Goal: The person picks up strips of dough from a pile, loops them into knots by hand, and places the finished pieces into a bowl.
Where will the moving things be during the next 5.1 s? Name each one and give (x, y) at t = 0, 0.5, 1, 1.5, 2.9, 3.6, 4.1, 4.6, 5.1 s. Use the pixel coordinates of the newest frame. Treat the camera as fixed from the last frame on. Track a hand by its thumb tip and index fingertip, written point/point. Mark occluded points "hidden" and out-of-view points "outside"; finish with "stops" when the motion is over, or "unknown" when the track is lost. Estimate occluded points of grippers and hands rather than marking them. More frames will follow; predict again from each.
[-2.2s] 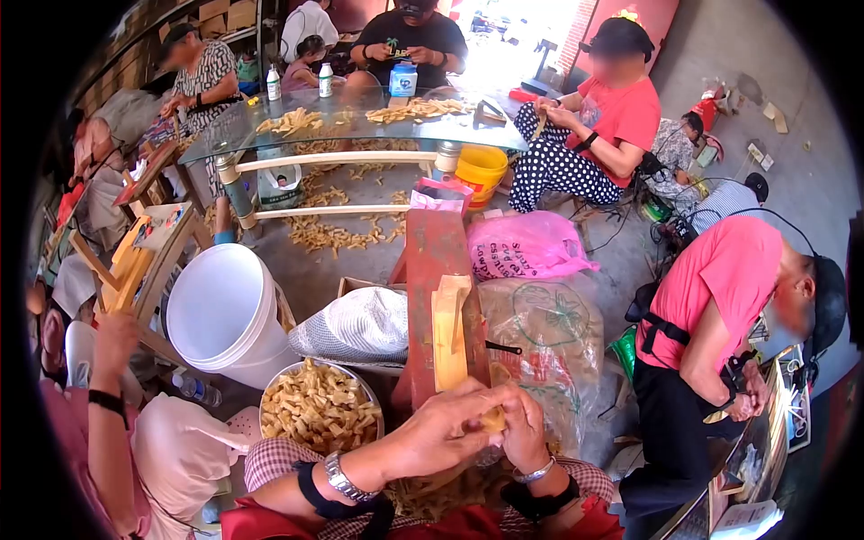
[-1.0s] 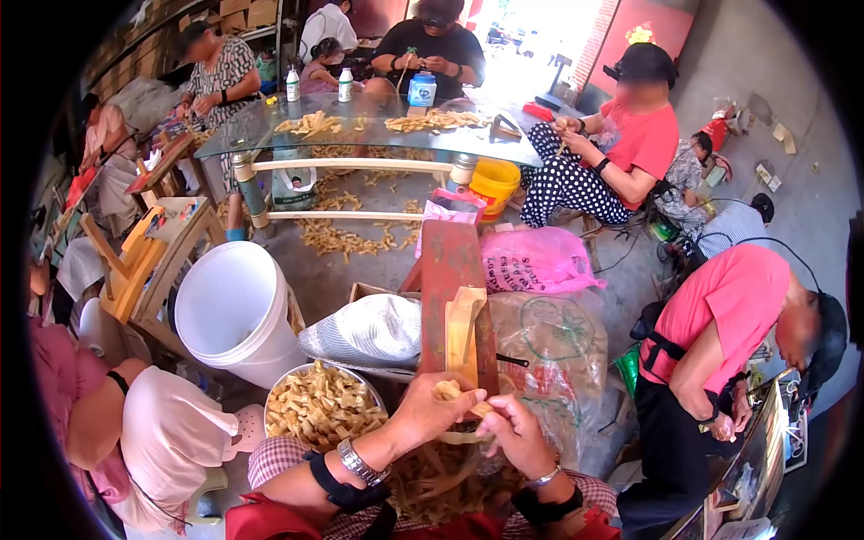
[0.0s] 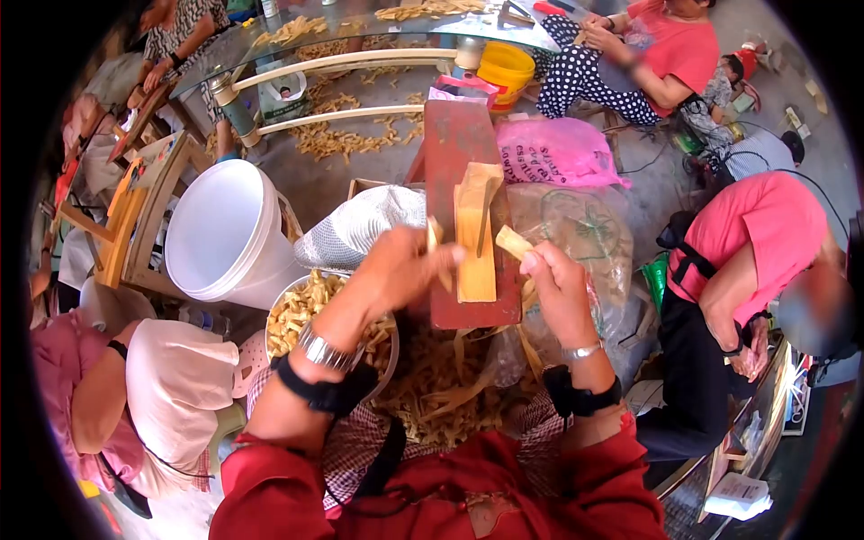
long yellow dough strip: (517, 246) (498, 409) (519, 319) (516, 332) (500, 309) (508, 252) (519, 239) (518, 356) (537, 363)
left hand: (459, 252)/(443, 267) (531, 354)/(529, 376) (508, 337)/(515, 326) (523, 325)/(541, 301) (503, 282)/(499, 289) (470, 223)/(474, 228) (458, 249)/(451, 255) (518, 344)/(514, 370) (522, 339)/(519, 355)
right hand: (524, 258)/(527, 271) (430, 441)/(445, 433) (535, 310)/(514, 326) (537, 328)/(514, 319) (504, 329)/(499, 322) (532, 271)/(541, 285) (524, 257)/(527, 267) (435, 420)/(458, 412) (477, 430)/(479, 423)

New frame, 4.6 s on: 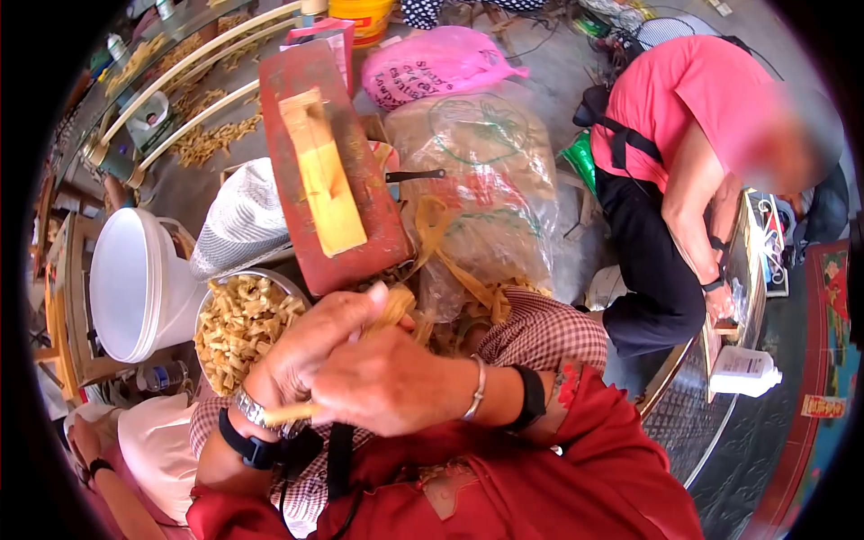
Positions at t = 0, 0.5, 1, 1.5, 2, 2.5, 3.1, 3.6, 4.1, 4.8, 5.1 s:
long yellow dough strip: (396, 308) (421, 311) (394, 313) (374, 309) (385, 296) (384, 290) (369, 275) (327, 166) (344, 191) (351, 206) (375, 330)
left hand: (390, 293)/(406, 322) (395, 285)/(404, 304) (384, 317)/(387, 310) (386, 297)/(375, 275) (396, 298)/(402, 242) (323, 239)/(391, 254) (355, 252)/(357, 261) (275, 154)/(283, 165) (298, 181)/(294, 186) (382, 315)/(363, 335) (384, 341)/(400, 343)
right hand: (321, 418)/(343, 401) (355, 426)/(363, 411) (402, 267)/(389, 293) (384, 294)/(379, 292) (405, 272)/(396, 288) (430, 253)/(418, 269) (380, 282)/(376, 281) (368, 164)/(384, 181) (373, 196)/(383, 194) (353, 223)/(363, 248) (323, 442)/(334, 424)

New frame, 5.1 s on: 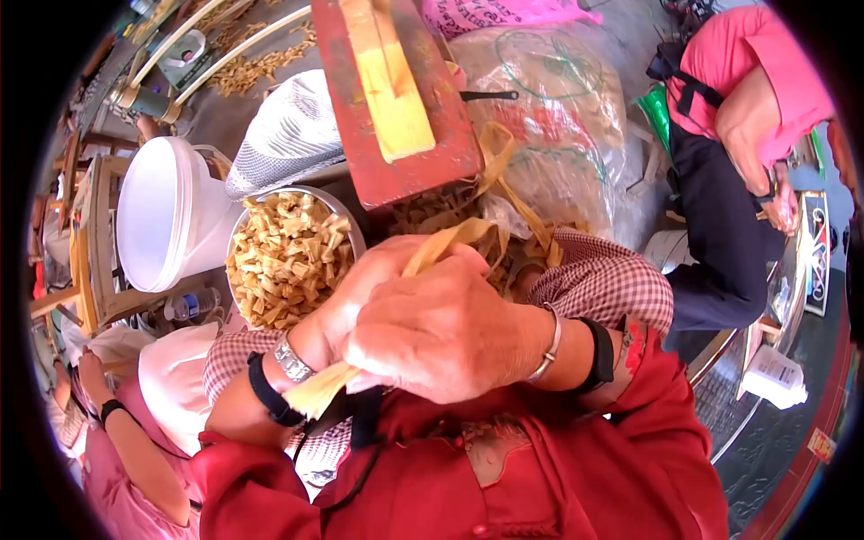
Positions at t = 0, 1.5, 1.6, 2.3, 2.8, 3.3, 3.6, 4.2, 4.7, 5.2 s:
long yellow dough strip: (439, 246) (428, 224) (414, 237) (427, 217) (412, 225) (399, 46) (413, 74) (433, 87) (544, 21) (465, 285)
left hand: (447, 262)/(463, 268) (455, 264)/(461, 196) (456, 252)/(460, 185) (313, 164)/(399, 176) (400, 198)/(398, 206) (328, 30)/(332, 51) (363, 47)/(360, 64) (359, 71)/(341, 89) (344, 76)/(342, 111) (419, 247)/(446, 278)
right hand: (357, 384)/(375, 361) (458, 212)/(416, 210) (446, 217)/(410, 212) (483, 200)/(476, 212) (424, 235)/(423, 248) (456, 55)/(476, 88) (446, 78)/(456, 86) (470, 107)/(476, 108) (554, 33)/(535, 53) (360, 387)/(370, 367)

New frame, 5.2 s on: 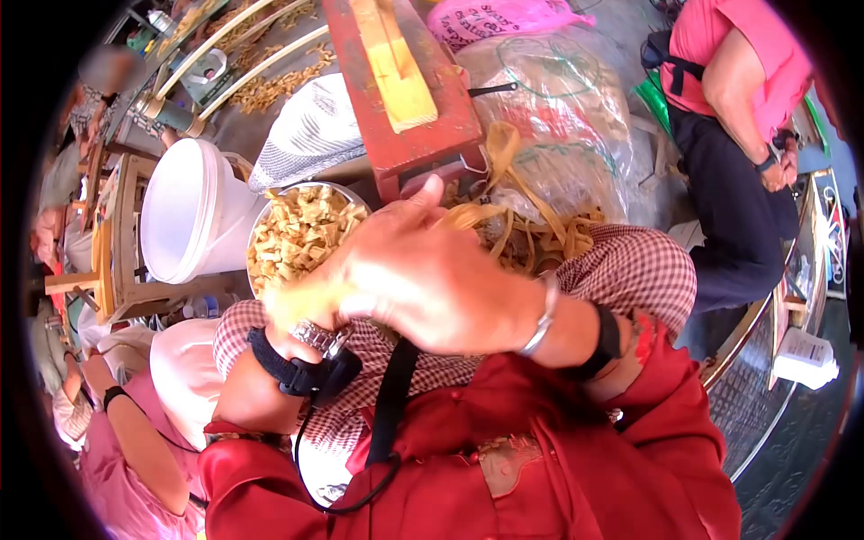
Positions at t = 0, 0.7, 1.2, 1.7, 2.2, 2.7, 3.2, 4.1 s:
long yellow dough strip: (467, 216) (418, 203) (386, 221) (371, 175) (400, 174) (414, 130) (430, 151) (400, 8)
left hand: (423, 191)/(453, 231) (425, 207)/(431, 201) (392, 166)/(393, 152) (366, 180)/(386, 105) (354, 99)/(420, 123) (280, 96)/(352, 109) (402, 126)/(409, 148) (353, 1)/(359, 10)
right hand: (354, 303)/(367, 286) (423, 143)/(400, 138) (401, 163)/(402, 186) (383, 121)/(356, 130) (412, 95)/(385, 91) (497, 94)/(476, 118) (438, 162)/(439, 175) (448, 10)/(468, 26)

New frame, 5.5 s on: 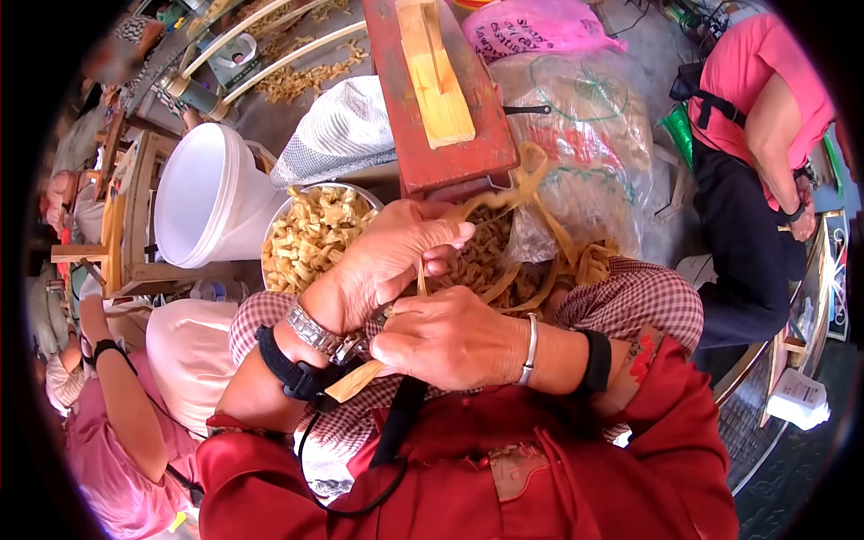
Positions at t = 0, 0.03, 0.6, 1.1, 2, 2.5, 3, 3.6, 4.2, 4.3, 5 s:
long yellow dough strip: (452, 219) (452, 217) (462, 218) (449, 178) (458, 187) (444, 191) (447, 177) (449, 111) (501, 76) (522, 75) (426, 326)
yellow dough knot: hidden hidden hidden hidden hidden hidden hidden hidden (381, 69) (398, 100) hidden
left hand: (471, 223)/(470, 226) (470, 224)/(470, 224) (444, 198)/(451, 183) (449, 192)/(466, 136) (385, 120)/(458, 141) (359, 114)/(432, 134) (411, 132)/(427, 152) (382, 67)/(387, 88) (407, 55)/(398, 88) (414, 82)/(405, 123) (410, 266)/(440, 280)
right hand: (390, 361)/(397, 348) (389, 361)/(395, 348) (461, 183)/(459, 203) (473, 179)/(452, 184) (507, 175)/(493, 178) (473, 209)/(478, 227) (487, 206)/(481, 218) (502, 128)/(512, 153) (523, 90)/(531, 101) (539, 91)/(541, 105) (430, 376)/(415, 373)

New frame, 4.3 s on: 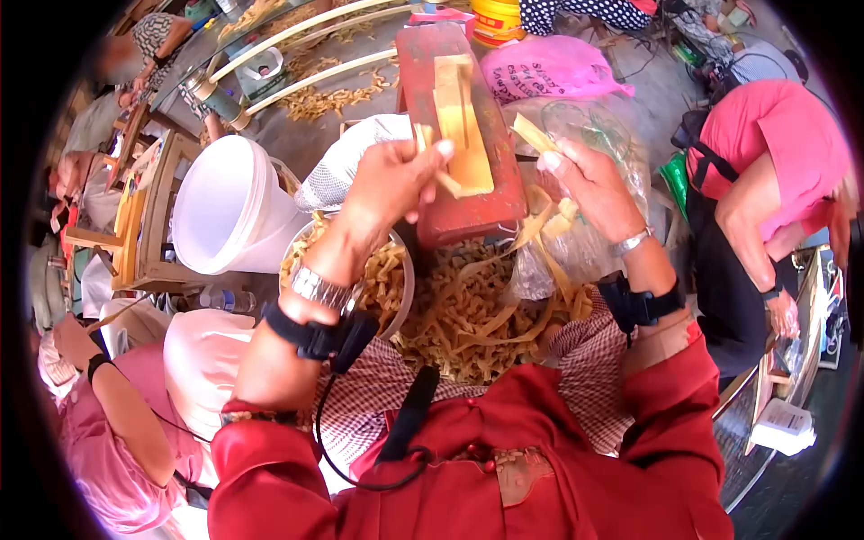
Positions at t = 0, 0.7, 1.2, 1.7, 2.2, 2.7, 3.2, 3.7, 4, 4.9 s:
long yellow dough strip: (537, 140) (444, 350) (483, 328) (459, 355) (458, 374) (463, 362) (475, 357) (450, 364) (465, 374) (447, 386)
left hand: (449, 143)/(437, 177) (432, 299)/(456, 312) (440, 311)/(456, 330) (449, 347)/(451, 345) (446, 378)/(464, 342) (454, 355)/(482, 332) (418, 330)/(464, 335) (402, 342)/(412, 349) (402, 400)/(426, 390) (433, 401)/(471, 414)
right hand: (550, 157)/(551, 167) (447, 390)/(433, 387) (500, 329)/(486, 306) (458, 326)/(455, 347) (483, 349)/(462, 352) (499, 336)/(476, 323) (515, 354)/(518, 358) (489, 377)/(495, 372) (520, 367)/(525, 362) (460, 375)/(434, 331)

